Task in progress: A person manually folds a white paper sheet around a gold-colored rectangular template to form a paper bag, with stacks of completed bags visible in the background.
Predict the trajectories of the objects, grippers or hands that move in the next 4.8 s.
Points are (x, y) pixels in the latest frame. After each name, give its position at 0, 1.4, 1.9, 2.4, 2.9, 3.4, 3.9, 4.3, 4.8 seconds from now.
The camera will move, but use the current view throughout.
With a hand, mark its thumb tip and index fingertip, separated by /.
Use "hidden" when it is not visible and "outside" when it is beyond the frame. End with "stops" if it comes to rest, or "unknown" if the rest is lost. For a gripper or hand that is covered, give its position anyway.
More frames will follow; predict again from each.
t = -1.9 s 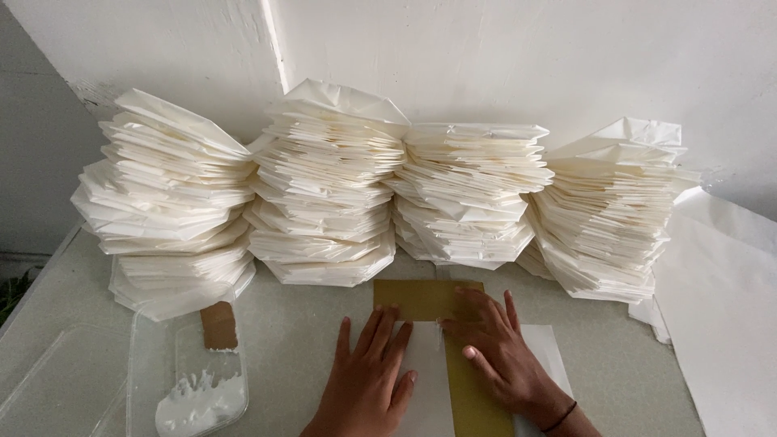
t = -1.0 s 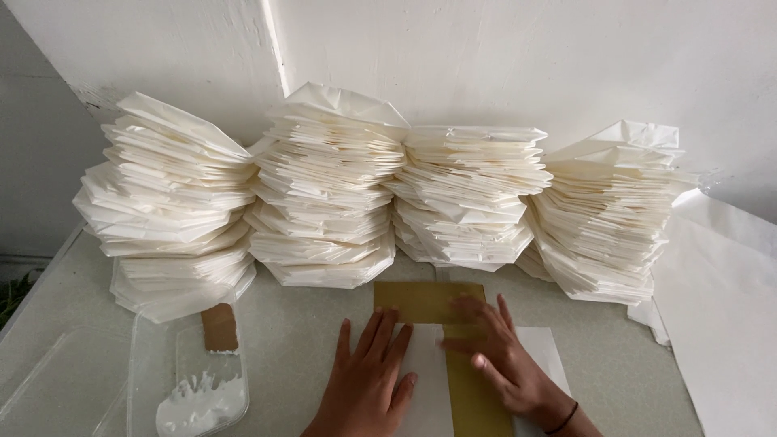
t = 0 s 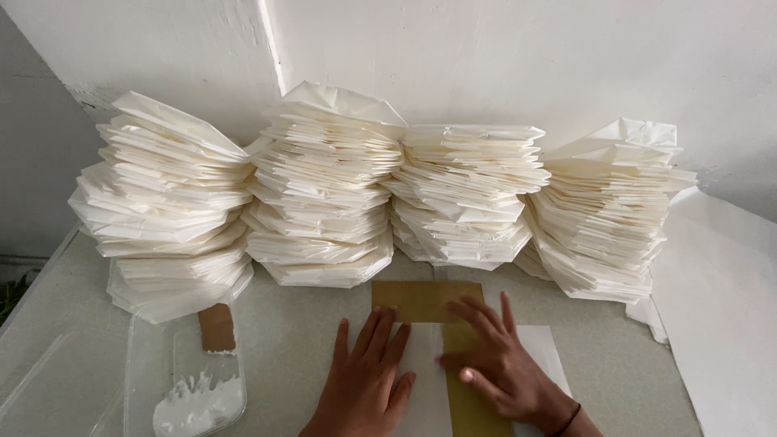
right hand: (461, 372)/(434, 362) (453, 408)/(435, 380) (459, 421)/(434, 396) (455, 434)/(443, 427) outside outside/(452, 436) outside/(416, 399) outside/(444, 436) (453, 435)/(434, 412)

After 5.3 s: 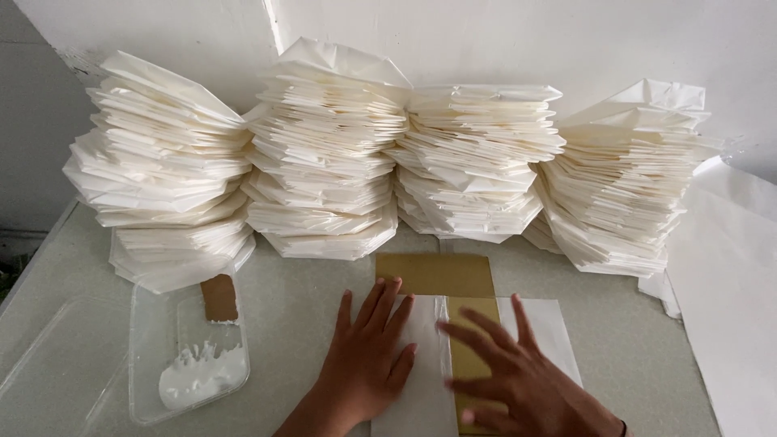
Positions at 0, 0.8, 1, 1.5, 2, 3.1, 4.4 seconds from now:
right hand: (456, 419)/(446, 398) (454, 319)/(431, 298) (456, 322)/(432, 306) (458, 336)/(434, 338) (461, 428)/(439, 404) outside outside/(442, 419)

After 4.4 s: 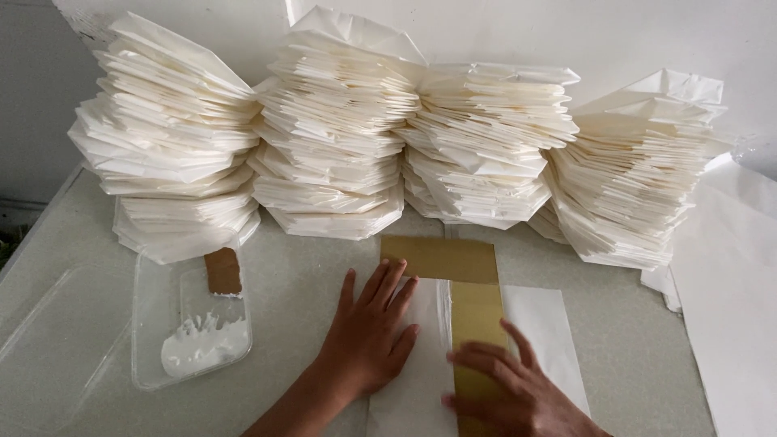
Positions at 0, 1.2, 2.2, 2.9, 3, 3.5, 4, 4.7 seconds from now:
right hand: (464, 420)/(440, 397) (444, 436)/(440, 433) (147, 393)/(186, 334) (149, 398)/(179, 369) (146, 400)/(176, 366) (332, 368)/(256, 392) outside outside/(447, 431)

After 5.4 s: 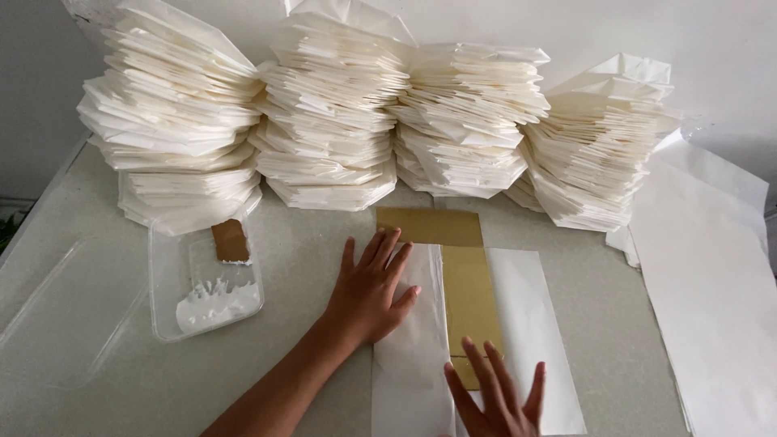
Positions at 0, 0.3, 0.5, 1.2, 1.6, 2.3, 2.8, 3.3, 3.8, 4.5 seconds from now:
left hand: (418, 289)/(409, 244) (419, 288)/(408, 244) (419, 287)/(409, 244) (419, 287)/(410, 243) (418, 286)/(409, 243) (418, 291)/(410, 247) (417, 291)/(409, 248) (425, 292)/(414, 247) (425, 293)/(424, 244) (426, 293)/(436, 261)
right hand: outside/(446, 363) (442, 432)/(446, 400) (452, 421)/(453, 401) (456, 425)/(454, 404) (479, 434)/(470, 414) (614, 352)/(576, 329) (550, 296)/(534, 276) (465, 313)/(485, 257) (437, 331)/(455, 265) (455, 332)/(462, 262)

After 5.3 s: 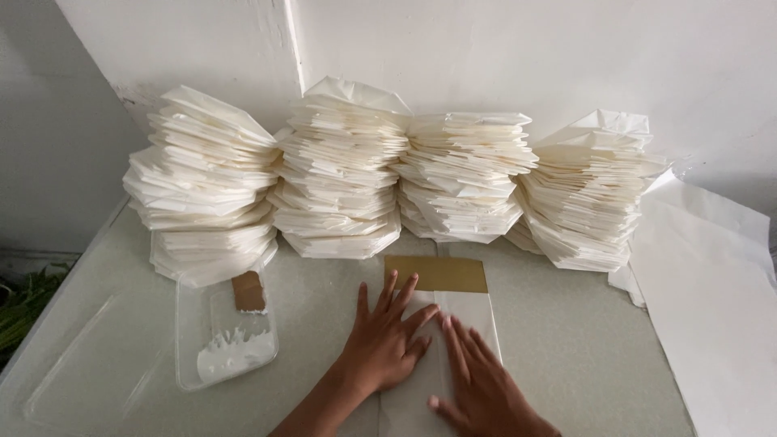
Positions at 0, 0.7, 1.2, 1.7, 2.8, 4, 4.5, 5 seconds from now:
white paper sheet: (439, 373) (448, 382) (445, 382) (444, 386) (448, 387) (443, 361) (442, 364) (447, 367)
left hand: (430, 339)/(437, 306) (432, 338)/(438, 306) (429, 335)/(435, 304) (429, 336)/(436, 306) (428, 333)/(437, 304) outside/(442, 386) (425, 406)/(415, 383) (452, 390)/(420, 380)
right hand: (425, 403)/(444, 323) outside unknown

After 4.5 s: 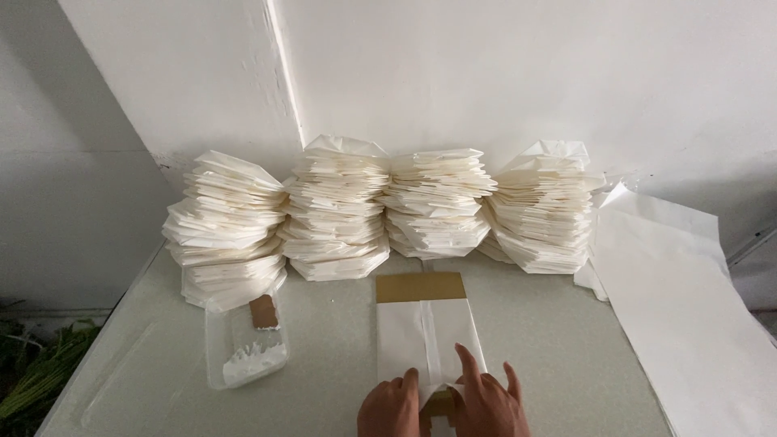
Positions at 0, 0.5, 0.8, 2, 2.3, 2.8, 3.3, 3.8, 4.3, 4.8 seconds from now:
white paper sheet: (432, 364) (432, 360) (431, 358) (427, 362) (428, 347) (429, 361) (431, 350) (429, 342) stops
left hand: (422, 407)/(412, 387) (442, 384)/(413, 378) (439, 372)/(415, 377) (419, 382)/(411, 355) (438, 362)/(420, 361) (435, 363)/(410, 367) (426, 345)/(424, 351) (428, 343)/(423, 352) (429, 347)/(424, 350) (425, 348)/(423, 352)
right hand: (454, 397)/(460, 349) (437, 407)/(446, 385) (426, 392)/(438, 376) (440, 373)/(444, 319) (439, 352)/(434, 317) (440, 359)/(434, 319) (437, 355)/(433, 313) (436, 356)/(429, 317) (437, 351)/(430, 312) (442, 350)/(432, 312)

